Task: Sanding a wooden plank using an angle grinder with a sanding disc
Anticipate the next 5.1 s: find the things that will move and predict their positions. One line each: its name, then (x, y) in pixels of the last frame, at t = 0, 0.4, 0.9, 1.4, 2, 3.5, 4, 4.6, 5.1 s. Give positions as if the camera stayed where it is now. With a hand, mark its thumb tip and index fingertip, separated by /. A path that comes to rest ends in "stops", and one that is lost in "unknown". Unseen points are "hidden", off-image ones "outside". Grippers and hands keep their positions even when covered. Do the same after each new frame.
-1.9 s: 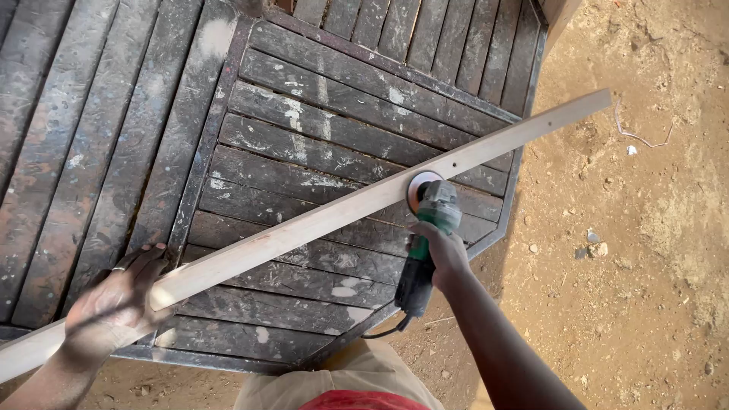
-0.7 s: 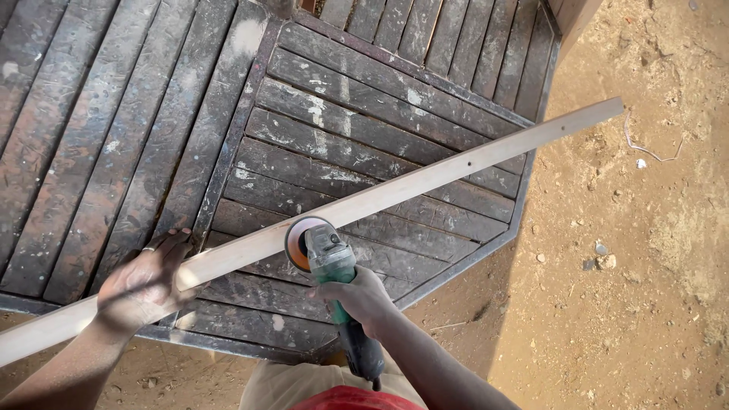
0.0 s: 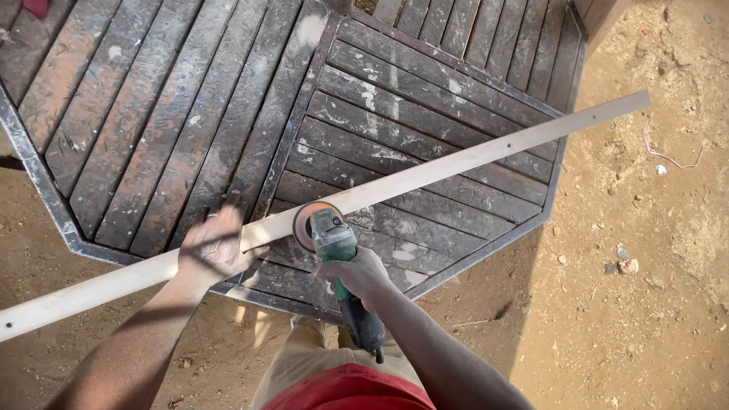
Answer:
green angle grinder with sanding disc: (342, 264) (427, 224) (370, 253) (324, 278) (341, 249) (488, 204) (531, 186) (494, 212) (503, 202)
long pale wooden plank with holes: (336, 205) (315, 208) (311, 212) (313, 208) (299, 217) (372, 191) (433, 169) (421, 172) (420, 173)
left hand: (256, 259)/(236, 222) (214, 264)/(220, 236) (236, 258)/(222, 231) (231, 254)/(217, 232) (222, 257)/(228, 238) (282, 250)/(244, 200) (414, 197)/(388, 139) (394, 205)/(389, 148) (401, 195)/(397, 143)
right hand: (320, 272)/(330, 270) (398, 204)/(416, 213) (349, 257)/(358, 254) (296, 292)/(311, 279) (314, 251)/(324, 252) (465, 202)/(472, 199) (512, 177)/(514, 183) (482, 217)/(485, 213) (487, 202)/(491, 205)

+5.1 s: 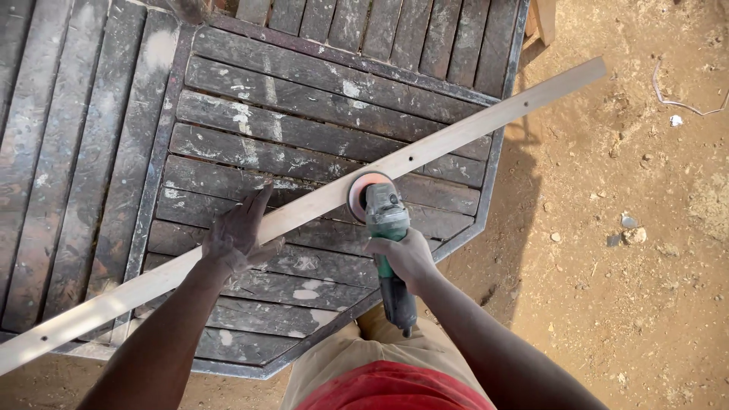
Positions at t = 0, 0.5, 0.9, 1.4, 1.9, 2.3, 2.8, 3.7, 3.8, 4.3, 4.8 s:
green angle grinder with sanding disc: (390, 241) (389, 244) (355, 259) (467, 189) (445, 197) (434, 211) (510, 172) (486, 186) (452, 206) (539, 156) (475, 194)
long pale wooden plank with holes: (302, 210) (286, 219) (286, 218) (312, 205) (329, 195) (329, 198) (329, 197) (331, 197) (332, 196) (337, 196) (356, 184)
left hand: (280, 238)/(268, 179) (253, 203)/(241, 174) (261, 207)/(248, 181) (275, 208)/(251, 186) (270, 206)/(245, 203) (272, 204)/(246, 208) (270, 203)/(247, 208) (269, 205)/(247, 208) (269, 205)/(247, 208) (271, 202)/(248, 205) (309, 226)/(303, 171)
right hand: (367, 244)/(377, 245) (361, 243)/(373, 243) (335, 264)/(350, 257) (442, 180)/(449, 187) (422, 197)/(429, 198) (413, 212)/(421, 213) (479, 159)/(487, 170) (463, 176)/(469, 182) (430, 205)/(439, 206) (513, 150)/(521, 151) (456, 195)/(464, 193)

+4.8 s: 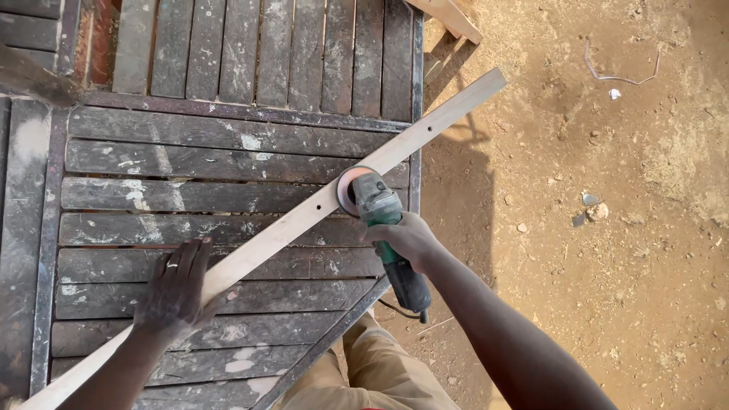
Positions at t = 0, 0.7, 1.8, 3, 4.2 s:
green angle grinder with sanding disc: (387, 233) (424, 202) (481, 159) (499, 158) (507, 122)
long pale wooden plank with holes: (273, 238) (332, 195) (353, 183) (351, 187) (343, 189)
left hand: (228, 293)/(208, 238) (338, 213)/(314, 159) (340, 209)/(318, 163) (339, 216)/(313, 169) (340, 211)/(313, 167)
right hand: (367, 238)/(377, 234) (404, 204)/(412, 204) (455, 152)/(463, 157) (477, 154)/(483, 153) (482, 122)/(490, 122)

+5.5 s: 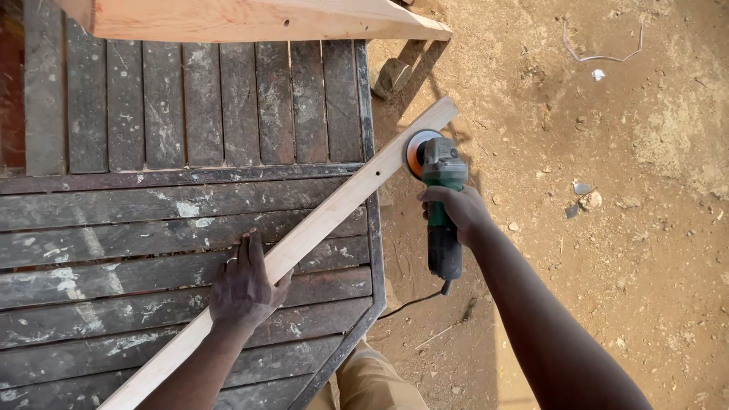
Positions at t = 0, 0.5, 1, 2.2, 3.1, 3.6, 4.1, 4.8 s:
green angle grinder with sanding disc: (442, 199) (371, 289) (383, 252) outside outside (326, 408) outside outside
long pale wooden plank with holes: (294, 246) (287, 253) (251, 286) outside outside outside (111, 366) (171, 382)
left hand: (290, 275)/(254, 231) (290, 275)/(253, 233) (263, 282)/(230, 240) outside outside outside outside/(57, 380) outside
right hand: (417, 200)/(425, 203) (352, 301)/(361, 290) (359, 255)/(367, 253) outside outside outside/(317, 404) outside outside

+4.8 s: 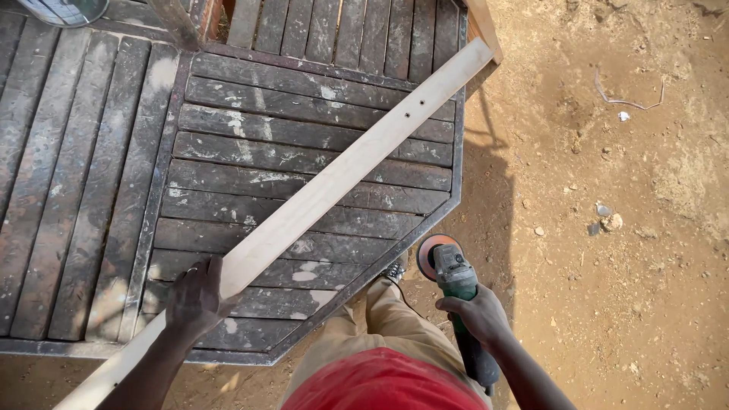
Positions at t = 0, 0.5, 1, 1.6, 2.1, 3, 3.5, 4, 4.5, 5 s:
green angle grinder with sanding disc: (461, 298) (455, 268) (445, 209) (441, 154) (435, 153) (450, 145) (453, 141) (468, 101) (465, 87) (430, 133)
long pale wooden plank with holes: (285, 225) (302, 230) (346, 180) (366, 165) (371, 159) stops
left hand: (238, 301)/(217, 260) (246, 314)/(228, 276) (355, 204)/(331, 166) (364, 195)/(337, 155) stops
right hand: (438, 306)/(449, 305) (431, 268)/(442, 274) (424, 200)/(438, 209) (426, 147)/(434, 159) (420, 148)/(430, 156) (431, 144)/(441, 152) (435, 136)/(445, 142) (449, 101)/(457, 106) (442, 91)/(452, 97) (412, 138)/(426, 141)

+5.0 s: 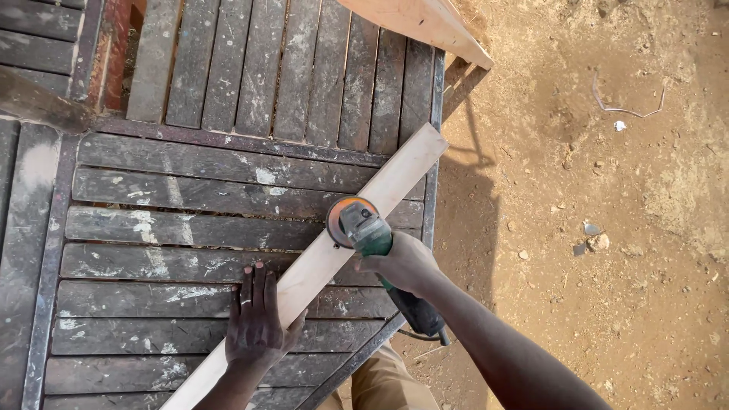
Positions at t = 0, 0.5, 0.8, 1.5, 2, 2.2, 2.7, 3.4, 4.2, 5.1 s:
green angle grinder with sanding disc: (382, 253) (431, 226) (442, 204) (451, 201) (438, 200) (446, 173) (380, 290) (375, 312) (299, 384) (312, 342)
long pale wooden plank with holes: (313, 269) (316, 266) (316, 265) (316, 266) (320, 258) (320, 260) (316, 263) (308, 275) (253, 337) (246, 341)
left hand: (303, 312)/(269, 273) (303, 312)/(269, 273) (304, 312)/(269, 272) (304, 311)/(270, 274) (304, 309)/(270, 273) (304, 310)/(270, 273) (303, 310)/(269, 274) (297, 325)/(267, 280) outside/(142, 401) outside/(149, 396)
right hand: (356, 266)/(377, 257) (410, 219)/(418, 221) (421, 198)/(430, 201) (429, 196)/(437, 197) (415, 197)/(425, 195) (422, 172)/(433, 173) (355, 300)/(371, 287) (354, 320)/(367, 313) (281, 409)/(295, 386) (289, 363)/(306, 352)

